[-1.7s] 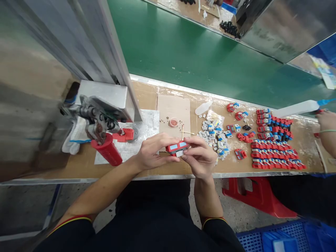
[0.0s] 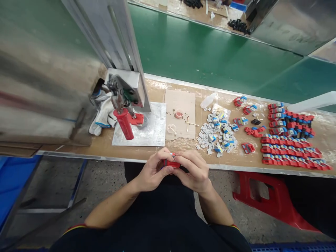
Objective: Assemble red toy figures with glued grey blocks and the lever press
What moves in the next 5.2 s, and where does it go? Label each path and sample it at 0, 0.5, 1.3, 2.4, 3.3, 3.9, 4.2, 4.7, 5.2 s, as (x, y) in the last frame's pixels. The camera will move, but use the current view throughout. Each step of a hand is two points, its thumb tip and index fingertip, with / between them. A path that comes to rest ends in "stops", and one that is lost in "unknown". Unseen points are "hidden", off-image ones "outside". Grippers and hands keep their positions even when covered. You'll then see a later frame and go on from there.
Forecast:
red toy body with blue windows: (172, 162) (141, 160) (140, 158) (148, 151) (149, 150) (159, 145) (165, 145) (171, 143) (171, 142)
thin wooden glue stick: (173, 131) (173, 130) (182, 124) (195, 119) (194, 121) (193, 120) (177, 123) stops
left hand: (173, 169)/(174, 164) (146, 166)/(138, 160) (147, 160)/(144, 155) (155, 154)/(152, 149) (156, 156)/(151, 147) (162, 150)/(163, 143) (165, 147)/(171, 143) (170, 144)/(175, 142) (173, 146)/(176, 140)
right hand: (170, 168)/(169, 160) (173, 131)/(172, 132) (180, 124)/(180, 127) (200, 120)/(198, 120) (198, 126)/(195, 127) (199, 124)/(197, 127) (183, 123)/(178, 127) (175, 126)/(174, 130) (178, 127)/(177, 130)

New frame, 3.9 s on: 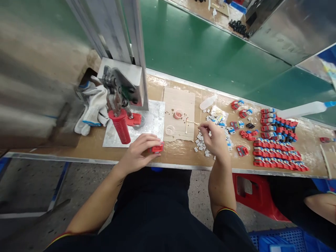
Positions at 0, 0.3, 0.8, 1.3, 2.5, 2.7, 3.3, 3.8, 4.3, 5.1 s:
red toy body with blue windows: (157, 148) (163, 148) (169, 145) (169, 145) (155, 146) (155, 149) (154, 149) (157, 149) (151, 145) (160, 157)
thin wooden glue stick: (194, 123) (178, 126) (174, 129) (177, 128) (178, 128) (177, 128) (177, 129) (178, 129) (177, 129) (169, 153)
left hand: (160, 154)/(162, 146) (163, 150)/(169, 146) (169, 147)/(174, 145) (171, 148)/(174, 142) (159, 149)/(158, 137) (164, 157)/(159, 142) (149, 147)/(153, 148) (162, 159)/(154, 144) (148, 144)/(158, 134) (169, 161)/(168, 151)
right hand: (200, 127)/(197, 130) (184, 126)/(179, 130) (174, 128)/(173, 132) (177, 129)/(177, 132) (179, 128)/(179, 131) (180, 127)/(179, 130) (180, 127)/(179, 131) (180, 127)/(179, 131) (179, 129)/(178, 133) (180, 154)/(184, 157)

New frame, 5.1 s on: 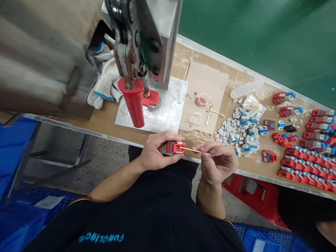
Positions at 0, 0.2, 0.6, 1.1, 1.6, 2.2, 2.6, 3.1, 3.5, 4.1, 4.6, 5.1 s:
red toy body with blue windows: (175, 148) (176, 149) (175, 149) (173, 146) (171, 138) (179, 143) (178, 145) (176, 142) stops
thin wooden glue stick: (191, 150) (190, 150) (189, 150) (208, 146) (198, 118) (192, 147) (188, 147) (217, 130) (202, 121) (190, 147) (189, 147) (210, 136)
left hand: (185, 154)/(186, 143) (186, 156)/(185, 144) (185, 156)/(184, 144) (181, 152)/(181, 141) (173, 144)/(175, 132) (182, 150)/(184, 139) (181, 151)/(183, 140) (178, 149)/(180, 138) (176, 145)/(178, 136) (181, 147)/(183, 140) (179, 147)/(181, 139) (179, 145)/(180, 138)
right hand: (203, 152)/(207, 156) (201, 154)/(206, 157) (198, 154)/(203, 159) (216, 146)/(223, 152) (201, 119)/(199, 122) (201, 149)/(206, 155) (197, 148)/(201, 154) (219, 131)/(223, 135) (206, 122)/(206, 124) (198, 147)/(203, 152) (196, 146)/(201, 152) (217, 136)/(221, 141)

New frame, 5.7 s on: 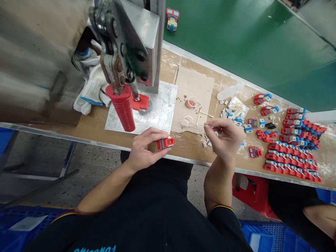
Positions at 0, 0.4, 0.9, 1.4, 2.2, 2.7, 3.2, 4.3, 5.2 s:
red toy body with blue windows: (166, 143) (167, 146) (167, 146) (163, 144) (167, 147) (169, 153) (165, 153) (176, 154) (173, 154)
thin wooden glue stick: (198, 125) (184, 145) (183, 146) (193, 123) stops
grey block with blue and yellow details: hidden hidden hidden hidden hidden hidden (225, 139) (194, 170) (191, 165)
left hand: (171, 146)/(171, 138) (173, 149)/(172, 140) (172, 149)/(173, 141) (167, 148)/(165, 140) (169, 151)/(167, 143) (171, 158)/(168, 149) (167, 156)/(167, 147) (175, 171)/(177, 155) (173, 162)/(176, 148)
right hand: (205, 125)/(206, 129) (191, 146)/(192, 153) (188, 146)/(191, 155) (198, 124)/(199, 126) (207, 146)/(204, 143) (210, 146)/(206, 147) (221, 139)/(222, 131) (192, 173)/(197, 166) (189, 168)/(192, 161)

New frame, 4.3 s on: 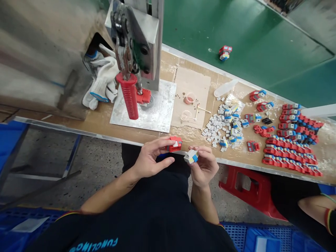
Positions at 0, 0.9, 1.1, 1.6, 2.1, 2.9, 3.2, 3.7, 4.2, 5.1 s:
red toy body with blue windows: (175, 144) (173, 144) (172, 143) (171, 144) (172, 159) (171, 172) (168, 183) (169, 182) (168, 173) (83, 162)
grey block with blue and yellow details: (192, 157) (189, 152) (178, 149) (174, 153) (171, 150) (171, 160) (169, 169) (171, 168) (170, 163) (91, 157)
left hand: (174, 160)/(176, 144) (173, 152)/(175, 139) (170, 150)/(177, 140) (175, 160)/(178, 145) (169, 143)/(171, 150) (177, 183)/(173, 153) (174, 190)/(171, 158) (174, 192)/(170, 160) (178, 193)/(173, 160) (71, 140)/(96, 151)
right hand: (190, 160)/(194, 153) (187, 155)/(189, 148) (178, 153)/(177, 146) (176, 155)/(175, 150) (166, 171)/(171, 145) (172, 188)/(171, 152) (170, 199)/(169, 160) (170, 189)/(171, 160) (159, 184)/(161, 154) unknown

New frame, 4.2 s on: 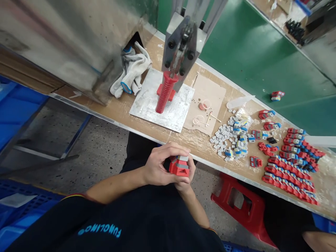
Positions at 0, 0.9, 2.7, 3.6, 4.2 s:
red toy body with blue windows: (180, 169) (108, 143) (119, 139) (112, 143) (163, 142)
grey block with blue and yellow details: (183, 160) (116, 139) (128, 133) (121, 137) (161, 155)
assembled red toy figure: (169, 93) (169, 93) (248, 51) (238, 65) (238, 65)
left hand: (191, 187)/(190, 157) (105, 121)/(119, 136) (118, 127)/(122, 124) (104, 137)/(113, 127) (172, 126)/(171, 137)

